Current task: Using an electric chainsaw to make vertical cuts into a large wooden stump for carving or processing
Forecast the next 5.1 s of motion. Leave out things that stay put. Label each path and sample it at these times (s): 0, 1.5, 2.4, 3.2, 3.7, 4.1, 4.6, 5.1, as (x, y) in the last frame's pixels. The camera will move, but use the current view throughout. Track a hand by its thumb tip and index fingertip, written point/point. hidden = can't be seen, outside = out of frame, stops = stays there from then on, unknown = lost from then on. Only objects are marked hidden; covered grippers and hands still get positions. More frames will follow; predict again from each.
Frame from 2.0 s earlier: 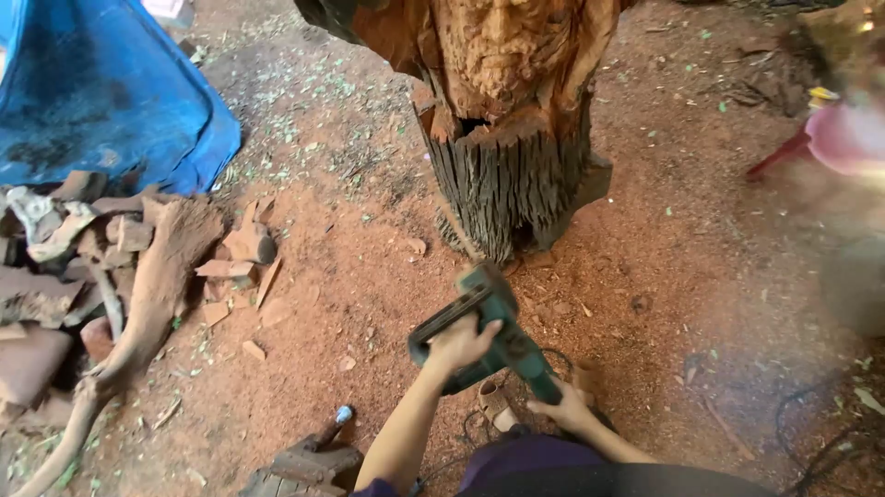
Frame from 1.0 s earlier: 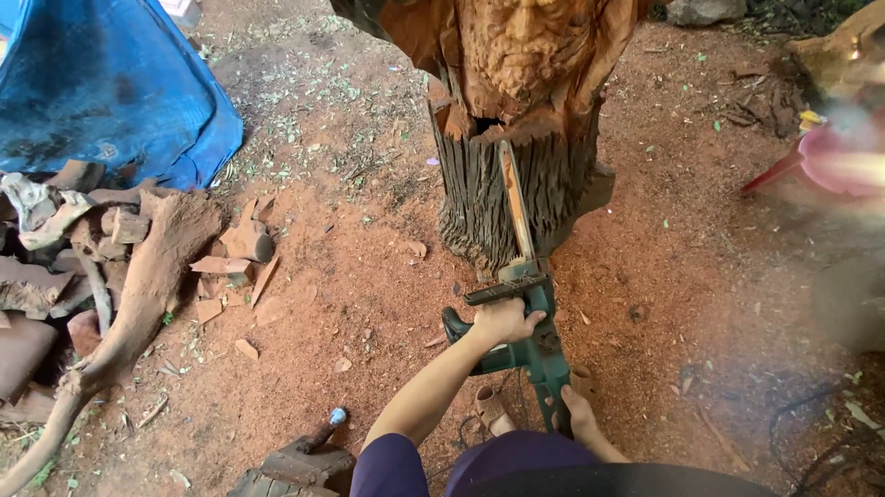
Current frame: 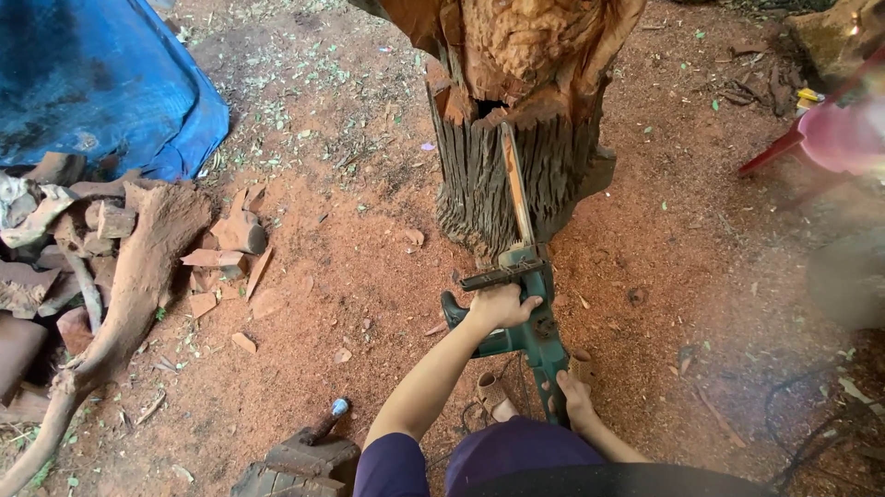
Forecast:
green electric chainsaw: (534, 295) (540, 294) (531, 295) (469, 297) (457, 290) (456, 288) stops
left hand: (540, 298)/(513, 304) (548, 297)/(522, 305) (539, 298)/(511, 307) (456, 296)/(429, 297) (444, 288)/(412, 289) (443, 284)/(417, 285) stops
right hand: (561, 368)/(545, 388) (571, 365)/(552, 387) (557, 371)/(539, 394) (450, 375)/(450, 385) (434, 366)/(436, 374) (427, 362)/(431, 367) (423, 360)/(429, 363) (420, 360)/(424, 376)

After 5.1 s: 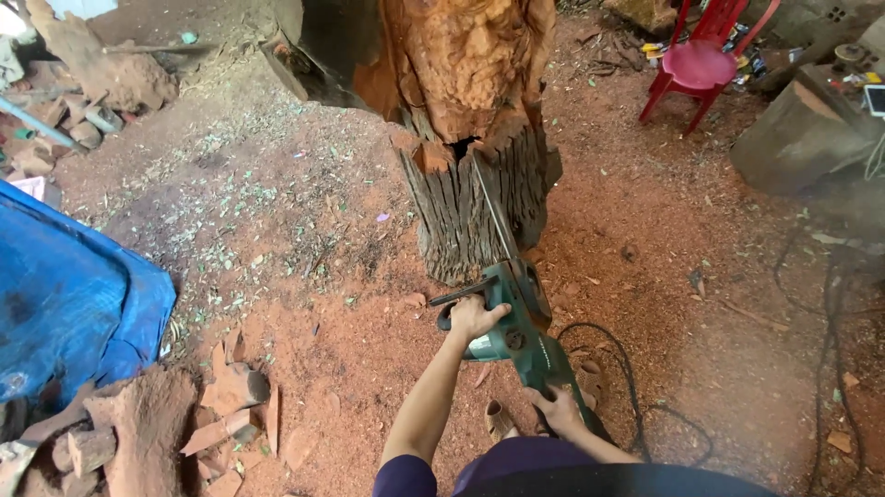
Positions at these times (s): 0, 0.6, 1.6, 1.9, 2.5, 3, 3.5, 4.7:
left hand: (509, 304)/(485, 318) (521, 306)/(492, 321) (519, 297)/(489, 309) (519, 294)/(491, 302) (524, 306)/(494, 323) (522, 292)/(493, 299) (507, 292)/(482, 304) (499, 282)/(471, 296)
right hand: (525, 389)/(534, 404) (533, 394)/(536, 403) (534, 382)/(539, 397) (533, 378)/(534, 385) (533, 395)/(539, 396) (529, 381)/(533, 385) (505, 380)/(511, 378) (489, 372)/(494, 372)

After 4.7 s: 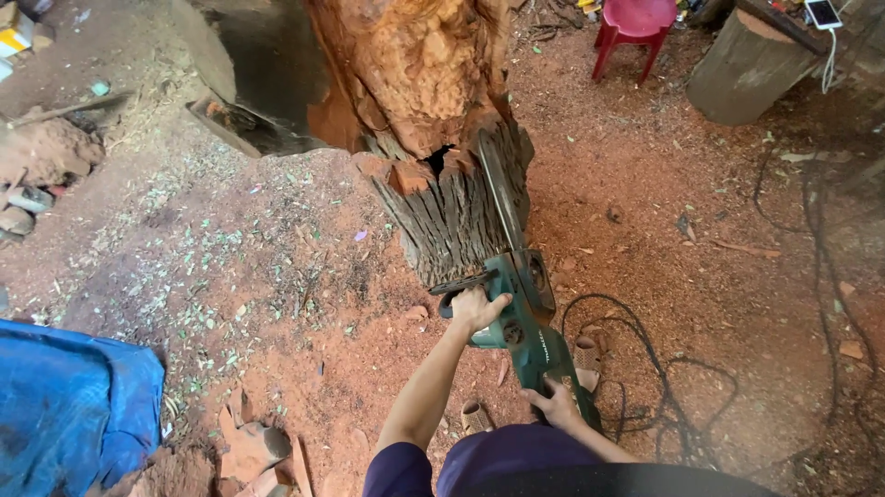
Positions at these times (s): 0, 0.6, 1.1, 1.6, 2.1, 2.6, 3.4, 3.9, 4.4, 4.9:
left hand: (509, 293)/(482, 313) (511, 292)/(486, 309) (509, 289)/(487, 309) (508, 287)/(479, 296) (512, 288)/(482, 298) (513, 294)/(489, 311) (509, 278)/(480, 291) stops
right hand: (520, 388)/(524, 385) (522, 387)/(524, 380) (520, 384)/(524, 379) (516, 382)/(519, 379) (520, 384)/(523, 382) (522, 389)/(529, 377) (518, 373)/(520, 365) (520, 378)/(527, 370) (520, 379)/(528, 370) (519, 374)/(541, 361)

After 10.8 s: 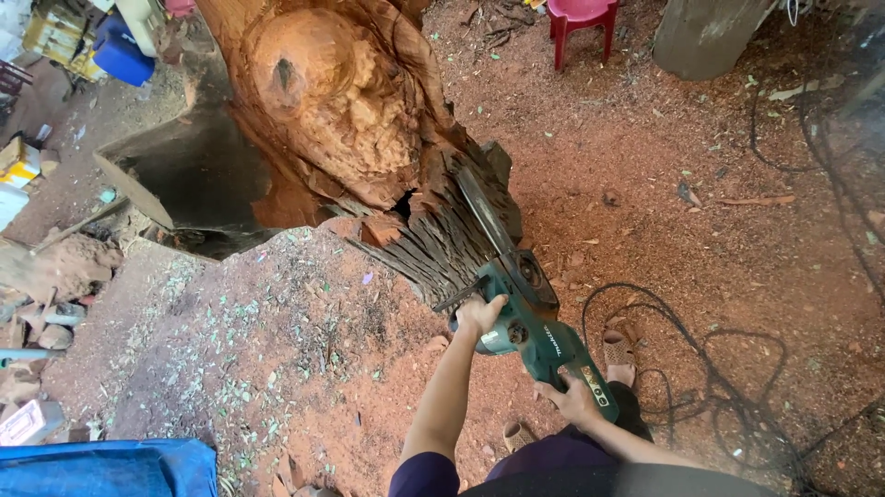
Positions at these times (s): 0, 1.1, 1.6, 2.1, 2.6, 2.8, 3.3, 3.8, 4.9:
green electric chainsaw: (514, 300) (515, 313) (508, 345) (494, 325) (493, 313) (491, 312) (495, 306) (492, 300) (493, 292)
left hand: (505, 293)/(487, 315) (509, 312)/(483, 325) (497, 343)/(480, 354) (487, 321)/(463, 344) (485, 306)/(463, 326) (483, 306)/(463, 324) (493, 306)/(466, 311) (488, 297)/(464, 303) (493, 288)/(465, 296)
right hand: (535, 384)/(551, 396) (540, 397)/(554, 383) (523, 434)/(531, 422) (510, 412)/(528, 425) (507, 405)/(514, 406) (505, 404)/(510, 391) (508, 392)/(525, 401) (506, 384)/(520, 391) (507, 377)/(523, 395)

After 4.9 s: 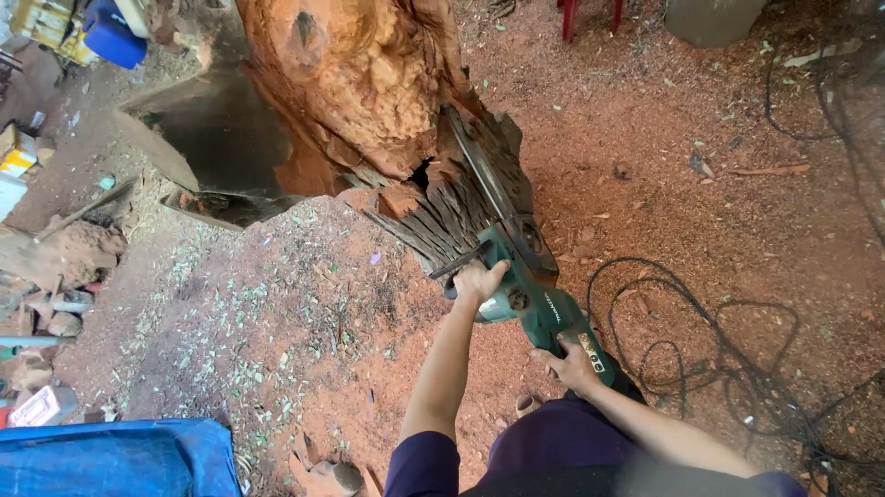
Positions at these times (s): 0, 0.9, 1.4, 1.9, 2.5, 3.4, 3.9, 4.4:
green electric chainsaw: (513, 268) (516, 268) (515, 265) (516, 264) (519, 263) (561, 318) (740, 257) (791, 150)
left hand: (515, 263)/(484, 273) (509, 259)/(489, 279) (508, 256)/(490, 280) (508, 254)/(492, 278) (510, 253)/(493, 278) (559, 318)/(523, 337) (777, 255)/(716, 263) (851, 122)/(771, 154)
right hand: (530, 352)/(546, 370) (533, 351)/(548, 371) (535, 345)/(549, 372) (533, 346)/(544, 362) (536, 346)/(544, 356) (572, 405)/(575, 387) (743, 352)/(740, 360) (804, 240)/(807, 253)

